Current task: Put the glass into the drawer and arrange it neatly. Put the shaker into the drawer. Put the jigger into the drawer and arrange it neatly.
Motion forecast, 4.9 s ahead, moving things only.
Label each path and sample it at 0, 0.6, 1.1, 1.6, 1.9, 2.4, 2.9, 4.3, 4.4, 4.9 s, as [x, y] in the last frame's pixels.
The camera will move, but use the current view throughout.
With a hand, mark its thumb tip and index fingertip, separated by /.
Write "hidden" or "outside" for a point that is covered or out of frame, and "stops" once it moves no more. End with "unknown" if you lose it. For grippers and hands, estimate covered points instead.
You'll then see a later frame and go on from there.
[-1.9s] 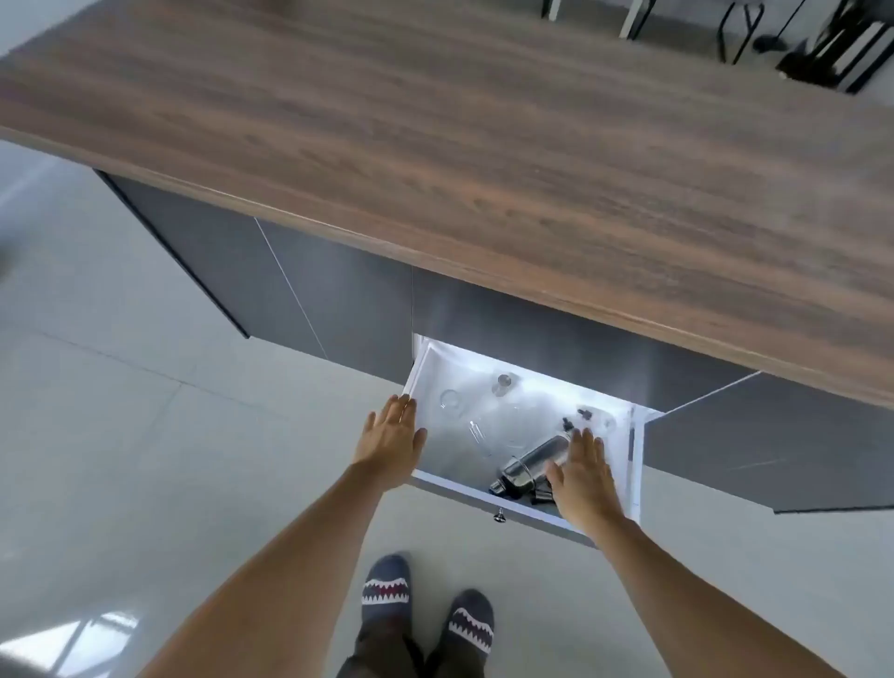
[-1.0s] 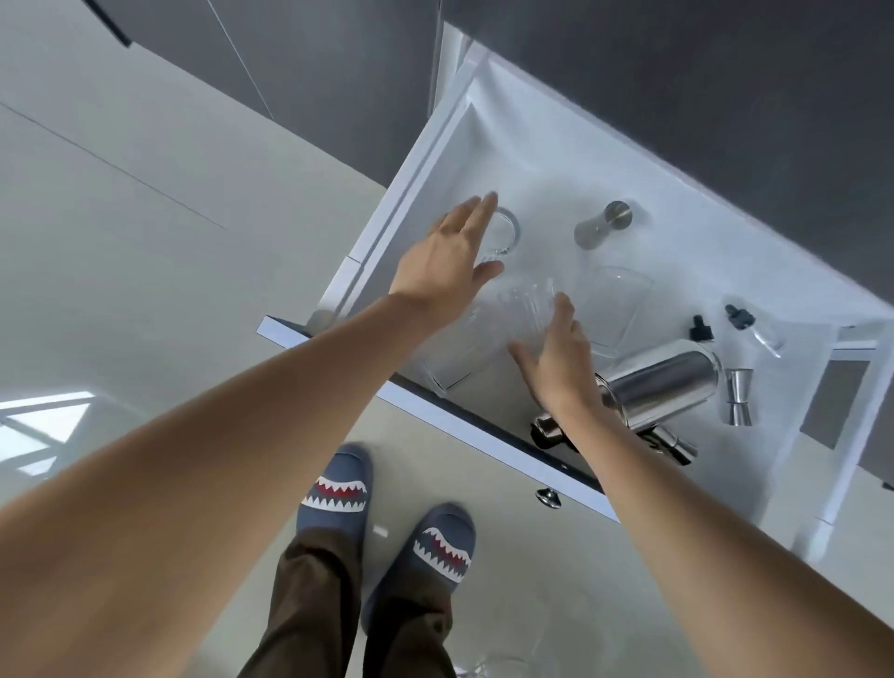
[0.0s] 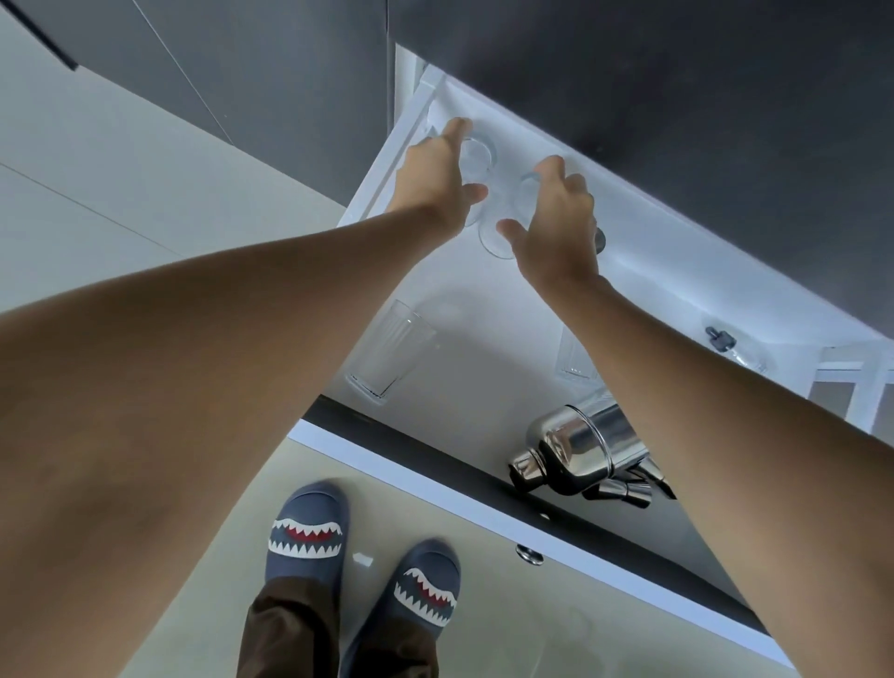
ribbed clear glass: [510, 221] [526, 203] stops
ribbed clear glass with sticker: [391, 350] [397, 324] [440, 277] [448, 238] [447, 228] stops
ribbed clear glass: [576, 352] [587, 322] [522, 301] [488, 263] [500, 262] stops
steel cocktail shaker: [594, 440] [594, 440] [594, 440] [594, 440] [594, 440] [589, 393] [468, 398] [461, 379] stops
steel jigger: [619, 491] [619, 491] [619, 491] [619, 491] [619, 491] [619, 491] [619, 491] [640, 386] [616, 351] [569, 302]
steel jigger: [657, 477] [657, 477] [657, 477] [657, 477] [657, 477] [657, 477] [657, 477] [693, 416] [688, 385] [631, 278]
left hand: [479, 178]/[467, 118] [397, 387]/[362, 304] [424, 305]/[406, 240] [448, 259]/[435, 203] [443, 276]/[433, 180] [555, 395]/[549, 345] [481, 395]/[459, 384] [603, 385]/[596, 369] [588, 352]/[579, 338] [561, 309]/[555, 296]
right hand: [507, 218]/[536, 177] [555, 353]/[636, 292] [513, 333]/[554, 296] [492, 280]/[509, 233] [499, 282]/[546, 231] [643, 365]/[666, 346] [498, 407]/[549, 446] [685, 430]/[705, 452] [689, 394]/[693, 406] [645, 276]/[642, 262]

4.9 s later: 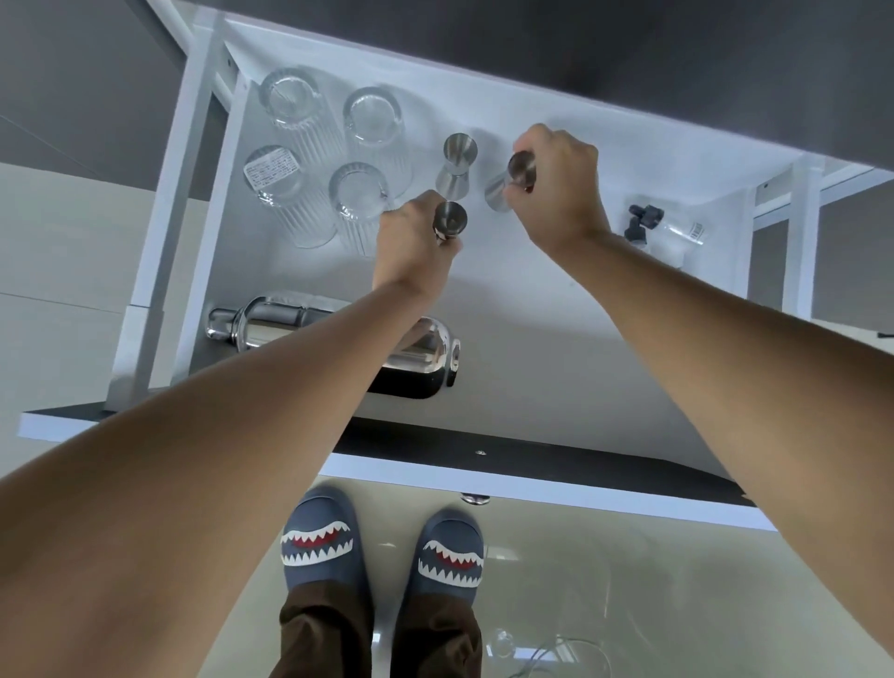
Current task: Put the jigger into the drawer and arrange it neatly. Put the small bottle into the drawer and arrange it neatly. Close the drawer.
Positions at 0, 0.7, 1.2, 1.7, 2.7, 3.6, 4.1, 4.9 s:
steel jigger: [670, 290] [671, 284] [678, 294] [506, 235] stops
small dropper bottle with black cap: [636, 235] [636, 235] [636, 235] [636, 235] [596, 268] [585, 228] [585, 228] hidden
small dropper bottle with black cap: [666, 224] [666, 224] [666, 224] [666, 224] [655, 277] [620, 241] [620, 241] hidden
white drawer with dark gray front: [468, 280] [468, 280] [468, 280] [468, 280] [468, 280] [468, 280] [496, 298] [508, 206]
left hand: [453, 237]/[444, 226] [415, 245]/[413, 176] [379, 247]/[354, 169] [378, 250]/[353, 169] [608, 287]/[597, 290] [585, 259]/[598, 159] [389, 485]/[187, 413] [411, 249]/[208, 218]
right hand: [525, 172]/[521, 157] [666, 292]/[696, 252] [687, 302]/[708, 283] [510, 236]/[515, 218] [662, 295]/[666, 281] [619, 287]/[657, 236] [660, 516]/[791, 500] [659, 294]/[790, 322]

